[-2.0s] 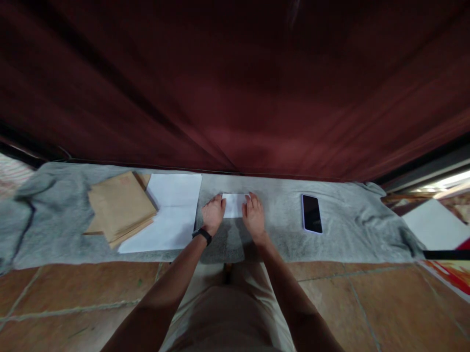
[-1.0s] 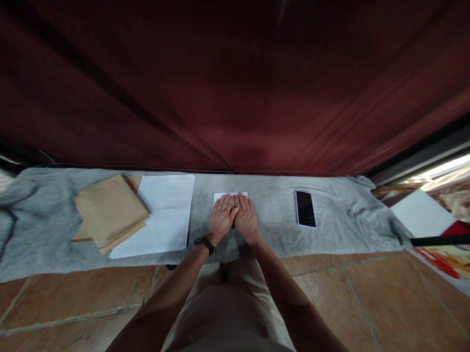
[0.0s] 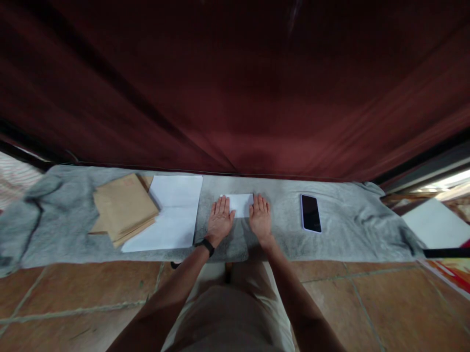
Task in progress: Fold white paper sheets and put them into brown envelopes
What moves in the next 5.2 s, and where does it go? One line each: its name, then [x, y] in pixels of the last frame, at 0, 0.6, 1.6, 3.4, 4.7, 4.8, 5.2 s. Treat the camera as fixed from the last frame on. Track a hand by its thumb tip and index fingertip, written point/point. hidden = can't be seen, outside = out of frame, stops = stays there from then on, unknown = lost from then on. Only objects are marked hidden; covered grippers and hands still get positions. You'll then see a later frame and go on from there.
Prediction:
folded white paper sheet: [238, 205] [237, 205] [237, 205] [243, 206] [257, 211] stops
left hand: [233, 212]/[228, 199] [235, 214]/[237, 203] [235, 216]/[237, 204] [232, 216]/[230, 202] [157, 227]/[146, 214] [148, 227]/[141, 216] [143, 228]/[148, 222]
right hand: [251, 208]/[253, 197] [240, 211]/[240, 200] [240, 211]/[238, 202] [256, 203]/[256, 208] [255, 219]/[258, 207] stops

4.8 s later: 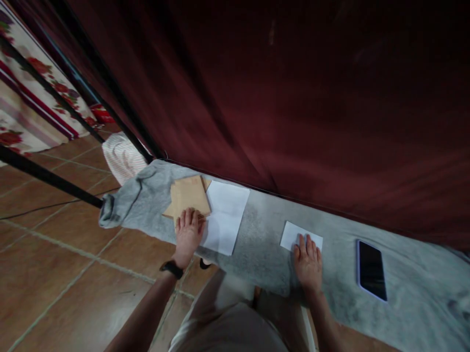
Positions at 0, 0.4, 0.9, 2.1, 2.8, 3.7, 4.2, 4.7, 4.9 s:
folded white paper sheet: [301, 240] [301, 240] [302, 240] [303, 239] [299, 241] [311, 235] [293, 247] [289, 246] [289, 244]
left hand: [203, 223]/[200, 212] [200, 222]/[202, 218] [233, 245]/[233, 230] [287, 241]/[288, 238] [282, 245]/[281, 236] [288, 237]/[283, 229] [276, 241]/[281, 227] [274, 235]/[282, 226] [282, 258]/[285, 245]
right hand: [296, 251]/[300, 237] [297, 250]/[301, 237] [298, 250]/[301, 237] [301, 247]/[307, 236] [293, 252]/[298, 239] [317, 248]/[309, 241] [317, 259]/[321, 250] [286, 254]/[285, 240] [290, 254]/[287, 240]

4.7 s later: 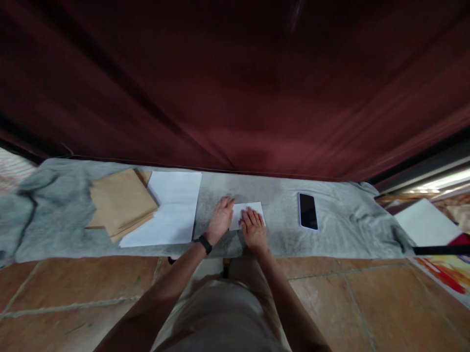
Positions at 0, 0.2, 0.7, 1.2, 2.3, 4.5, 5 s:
brown envelope: [123, 200] [123, 200] [123, 200] [123, 200] [123, 200] [124, 197] [196, 206]
left hand: [231, 211]/[237, 200] [240, 228]/[242, 216] [237, 232]/[236, 216] [233, 226]/[233, 213] [235, 224]/[234, 210] [129, 207]/[125, 206] [205, 219]/[205, 215]
right hand: [244, 224]/[242, 212] [247, 223]/[244, 211] [247, 220]/[248, 208] [254, 222]/[257, 211] [248, 222]/[253, 209] [250, 225]/[255, 211] [226, 221]/[221, 217]

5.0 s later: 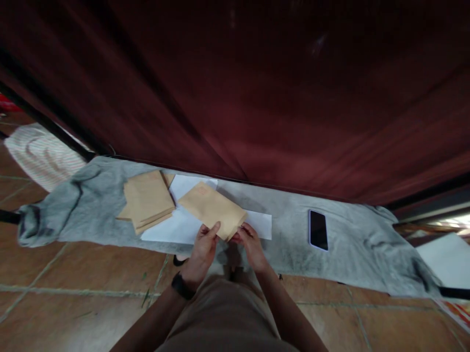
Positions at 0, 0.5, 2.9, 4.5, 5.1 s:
brown envelope: [213, 210] [220, 221] [237, 251] [239, 246] [230, 239]
left hand: [220, 223]/[220, 219] [230, 238]/[229, 234] [234, 267]/[255, 246] [230, 260]/[244, 236] [221, 251]/[230, 225]
right hand: [238, 228]/[233, 223] [239, 232]/[235, 227] [255, 271]/[251, 261] [267, 256]/[262, 242] [271, 231]/[276, 224]

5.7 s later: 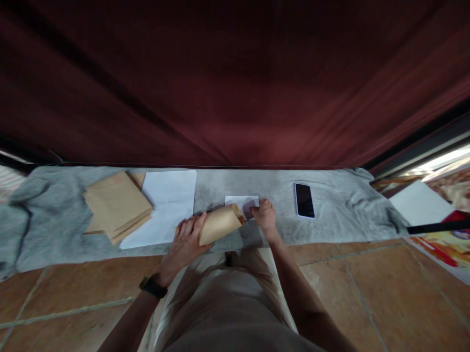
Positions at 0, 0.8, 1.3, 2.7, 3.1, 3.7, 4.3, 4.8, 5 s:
folded white paper sheet: [243, 206] [260, 210] [259, 221] hidden hidden hidden hidden hidden hidden
brown envelope: [214, 226] [212, 226] [213, 227] [224, 228] [225, 229] [234, 205] [234, 201] [237, 197] [236, 197]
left hand: [208, 241]/[205, 214] [207, 242]/[203, 215] [208, 244]/[206, 216] [222, 248]/[228, 216] [224, 246]/[230, 216] [218, 227]/[214, 219] [240, 215]/[238, 213] [236, 209]/[232, 204] [231, 208]/[226, 198]
right hand: [255, 209]/[260, 204] [274, 213]/[272, 218] [272, 218]/[274, 225] [247, 221]/[248, 232] unknown

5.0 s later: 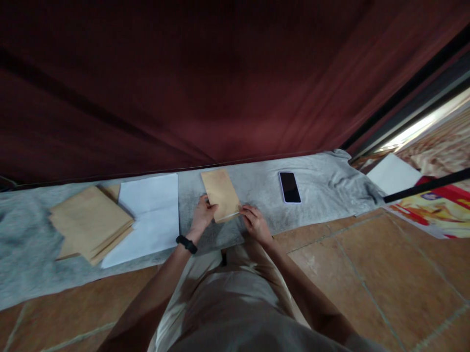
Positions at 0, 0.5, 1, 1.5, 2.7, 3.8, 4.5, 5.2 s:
brown envelope: [221, 195] [221, 192] [222, 192] [220, 191] [221, 192] [234, 192] [232, 194] [241, 194]
left hand: [218, 207]/[212, 198] [226, 217]/[226, 207] [228, 220]/[230, 211] [223, 216]/[226, 210] [218, 214]/[211, 203] [234, 214]/[230, 213] [229, 216]/[222, 211] [240, 216]/[235, 211]
right hand: [245, 218]/[239, 213] [243, 219]/[236, 215] [241, 218]/[235, 211] [240, 209]/[237, 209] [228, 222]/[232, 208] [245, 214]/[241, 219] [243, 225]/[246, 209] [263, 216]/[262, 211]

